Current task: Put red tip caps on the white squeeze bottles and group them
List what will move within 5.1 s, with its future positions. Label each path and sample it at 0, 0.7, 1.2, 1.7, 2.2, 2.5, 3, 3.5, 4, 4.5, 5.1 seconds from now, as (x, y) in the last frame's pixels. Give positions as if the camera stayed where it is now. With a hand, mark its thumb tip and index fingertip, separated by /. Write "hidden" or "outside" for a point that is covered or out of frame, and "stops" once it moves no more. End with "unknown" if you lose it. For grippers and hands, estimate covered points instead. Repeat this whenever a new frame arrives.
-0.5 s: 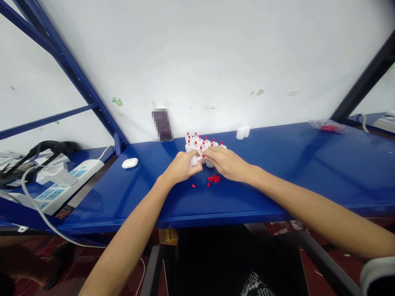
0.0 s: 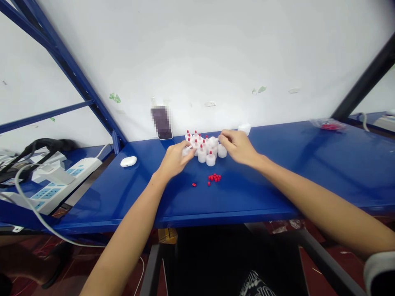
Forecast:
white nozzle bottle top: (187, 151) (184, 150) (189, 155) (194, 158) (197, 165) (221, 158) (223, 148) (223, 148) hidden hidden hidden
white nozzle bottle top: hidden hidden hidden hidden hidden hidden (188, 150) (195, 157) (199, 158) (198, 163) (223, 156)
red tip cap: (194, 185) (194, 185) (199, 156) (200, 157) (202, 165) (225, 150) hidden hidden hidden hidden hidden
left hand: (197, 150)/(194, 149) (190, 147)/(189, 150) (194, 156)/(192, 158) (200, 160)/(196, 164) (202, 167)/(199, 168) (196, 157)/(196, 149) (192, 150)/(193, 146) (206, 159)/(203, 157) (206, 160)/(204, 159) (205, 165)/(204, 167) (196, 150)/(193, 153)
right hand: (219, 138)/(226, 147) (201, 170)/(204, 171) (199, 160)/(198, 161) (200, 159)/(201, 159) (201, 164)/(204, 171) (220, 156)/(235, 159) (219, 168)/(222, 172) (219, 173)/(214, 177) (208, 157)/(206, 157) (204, 163)/(204, 167) (224, 148)/(232, 155)

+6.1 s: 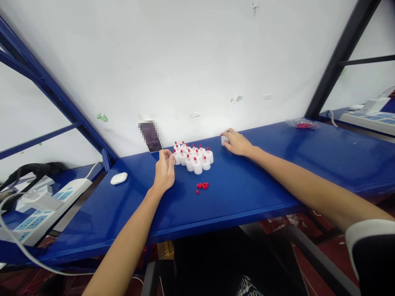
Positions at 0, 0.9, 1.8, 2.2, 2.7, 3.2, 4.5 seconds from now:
stack of white bottle tops: (225, 141) (181, 158) (188, 168) (190, 169) (191, 169) (179, 164) hidden
left hand: (172, 156)/(172, 157) (192, 161)/(179, 146) (194, 170)/(194, 160) (195, 171)/(194, 161) (195, 171)/(194, 163) (184, 165)/(183, 158) (191, 171)/(191, 165)
right hand: (224, 142)/(220, 136) (179, 162)/(171, 147) (206, 171)/(205, 172) (199, 161)/(200, 163) (197, 161)/(203, 167) (207, 146)/(217, 150) (198, 162)/(200, 165)

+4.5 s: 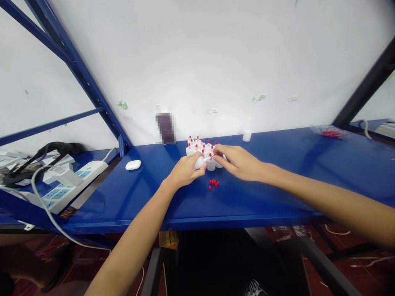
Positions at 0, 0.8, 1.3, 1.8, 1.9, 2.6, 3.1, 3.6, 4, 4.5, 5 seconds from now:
white nozzle bottle top: (200, 163) (210, 163) (228, 166) stops
white nozzle bottle top: hidden hidden (194, 158) (199, 161) (198, 162) (201, 165) (205, 164) (232, 158) hidden hidden hidden
white nozzle bottle top: hidden hidden hidden hidden hidden hidden hidden hidden hidden (195, 162) (203, 169)
left hand: (205, 166)/(205, 160) (217, 168)/(211, 160) (204, 158)/(199, 156) (205, 163)/(204, 160) (206, 164)/(204, 162) (208, 167)/(206, 167) (213, 170)/(212, 158) (200, 154)/(198, 163) (187, 152)/(189, 159) (204, 162)/(206, 155) (210, 171)/(206, 173)
right hand: (215, 158)/(217, 161) (216, 159)/(222, 167) (227, 161)/(240, 167) (221, 185)/(222, 185) (220, 182)/(222, 183) (211, 163)/(210, 164) (214, 166)/(214, 172) (237, 154)/(248, 156) (226, 155)/(239, 158) (216, 185)/(221, 185) (217, 166)/(217, 167)

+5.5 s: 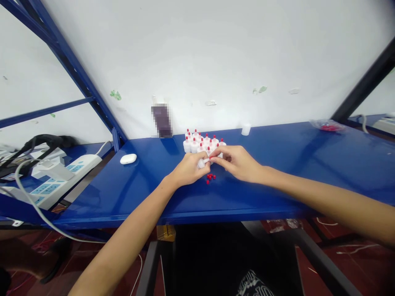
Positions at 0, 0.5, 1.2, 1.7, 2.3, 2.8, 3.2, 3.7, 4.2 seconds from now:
stack of white bottle tops: (246, 130) (246, 130) (245, 131) (245, 132) (200, 147) (198, 149) (199, 149) (196, 150) (197, 152)
left hand: (208, 164)/(205, 167) (210, 163)/(208, 161) (198, 150)/(197, 151) (197, 148)/(196, 154) (208, 157)/(200, 136) (207, 160)/(199, 139) (207, 159)/(200, 141) (204, 152)/(201, 146) (204, 154)/(203, 147)
right hand: (212, 160)/(212, 161) (211, 157)/(216, 163) (225, 138)/(240, 141) (244, 137)/(241, 128) (199, 153)/(192, 137) (200, 154)/(190, 139) (202, 155)/(192, 138) (228, 160)/(220, 156) (222, 164)/(216, 166)

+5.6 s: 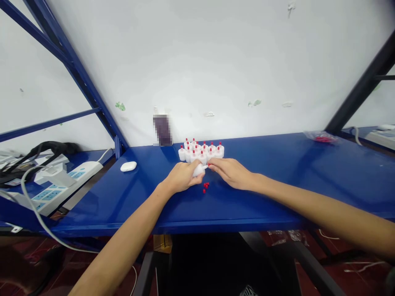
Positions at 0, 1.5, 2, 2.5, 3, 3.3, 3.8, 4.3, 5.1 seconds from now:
stack of white bottle tops: (197, 170) (190, 165) hidden hidden hidden hidden hidden hidden hidden
white nozzle bottle top: (200, 169) (208, 169) (208, 169) (208, 169) (208, 169) (208, 169) hidden hidden hidden
white nozzle bottle top: hidden (192, 164) (197, 169) (198, 168) (210, 158) (208, 162) hidden hidden hidden
white nozzle bottle top: hidden hidden hidden hidden hidden hidden (190, 163) (193, 170) (198, 168)
left hand: (202, 174)/(200, 169) (201, 168)/(197, 165) (205, 173)/(201, 168) (205, 172)/(201, 167) (194, 161)/(191, 156) (194, 161)/(191, 159) (195, 167)/(194, 165) (197, 175)/(194, 176) (205, 171)/(202, 170)
right hand: (209, 167)/(209, 171) (212, 187)/(208, 186) (210, 160)/(210, 159) (207, 165)/(210, 170) (207, 153)/(219, 159) (206, 160)/(219, 160) (206, 184)/(208, 182) (206, 171)/(207, 173) (204, 163)/(209, 170)

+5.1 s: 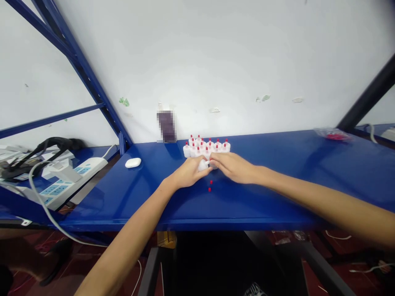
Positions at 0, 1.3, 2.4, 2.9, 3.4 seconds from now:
white nozzle bottle top: hidden (196, 168) (201, 168) (214, 162) hidden
left hand: (211, 168)/(207, 167) (202, 169)/(197, 173) (206, 171)/(205, 175) (204, 167)/(195, 173) (205, 169)/(203, 166)
right hand: (210, 160)/(215, 167) (209, 168)/(210, 170) (207, 168)/(207, 173) (218, 163)/(230, 167) (210, 175)/(213, 178)

